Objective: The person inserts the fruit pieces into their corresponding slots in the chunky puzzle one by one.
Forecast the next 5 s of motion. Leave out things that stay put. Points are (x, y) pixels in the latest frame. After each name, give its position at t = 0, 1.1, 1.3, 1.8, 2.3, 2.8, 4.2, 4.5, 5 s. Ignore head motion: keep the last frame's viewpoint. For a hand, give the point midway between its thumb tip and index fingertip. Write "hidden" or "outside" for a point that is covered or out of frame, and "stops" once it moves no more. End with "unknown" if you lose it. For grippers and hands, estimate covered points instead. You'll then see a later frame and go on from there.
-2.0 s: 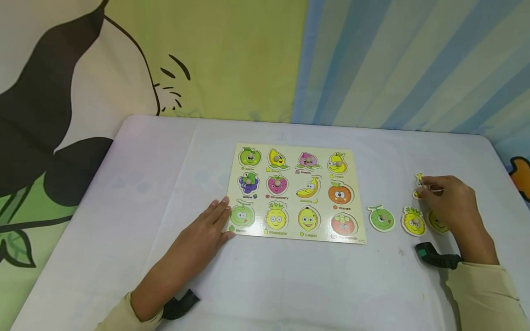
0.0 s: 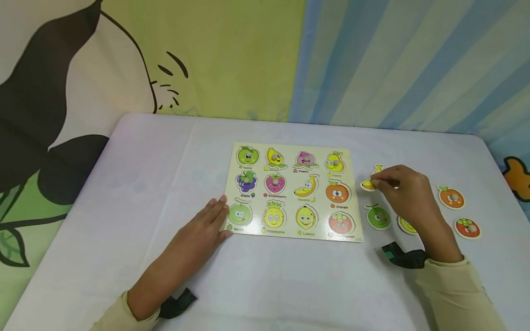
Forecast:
yellow banana puzzle piece: (374, 182) (334, 181) (324, 182) (311, 184) (308, 187) stops
right hand: (374, 182) (331, 182) (322, 183) (309, 185) (305, 188) (305, 189) (303, 189) (307, 184) (329, 177)

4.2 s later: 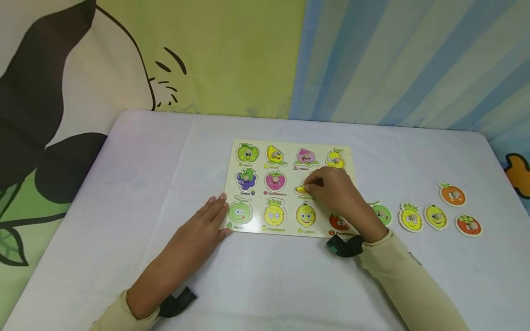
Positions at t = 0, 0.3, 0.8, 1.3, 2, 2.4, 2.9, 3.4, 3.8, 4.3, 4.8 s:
right hand: (304, 187) (307, 182) (329, 175) (339, 169) (366, 166) (391, 174) (439, 169) (464, 182) (455, 190) (451, 193) (454, 195)

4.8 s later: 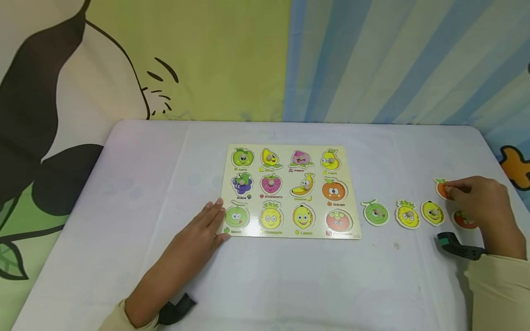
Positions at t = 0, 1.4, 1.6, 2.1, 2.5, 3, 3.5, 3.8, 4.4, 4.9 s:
orange fruit puzzle piece: (446, 189) (405, 176) (397, 174) (365, 181) (346, 184) (333, 189) stops
right hand: (451, 191) (407, 175) (397, 174) (364, 182) (345, 185) (331, 189) stops

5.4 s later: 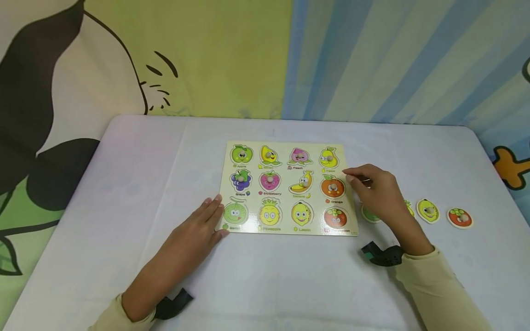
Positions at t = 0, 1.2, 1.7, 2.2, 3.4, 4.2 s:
green melon puzzle piece: (371, 213) (371, 213) (371, 213) (371, 211) (371, 210) (353, 208)
right hand: (345, 175) (372, 196) (373, 206) (370, 209) (370, 213) (352, 210)

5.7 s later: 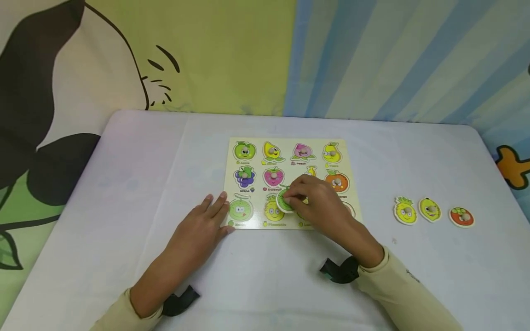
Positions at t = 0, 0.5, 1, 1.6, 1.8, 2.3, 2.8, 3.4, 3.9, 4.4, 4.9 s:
green melon puzzle piece: (287, 200) (257, 203) (240, 210) stops
right hand: (284, 201) (252, 201) (234, 206) (232, 208) (231, 207) (232, 207) (233, 209) (232, 208) (232, 209) (233, 209) (241, 199)

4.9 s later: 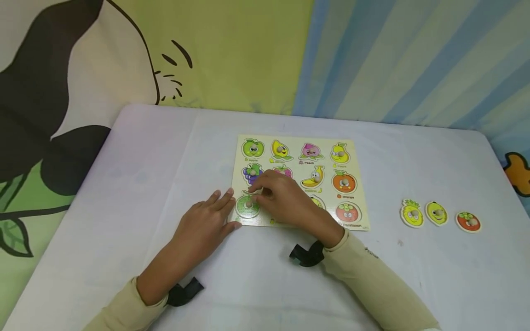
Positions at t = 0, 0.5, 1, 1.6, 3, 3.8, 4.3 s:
right hand: (250, 196) (269, 185) (294, 176) (354, 180) (413, 212) (411, 216) (408, 212)

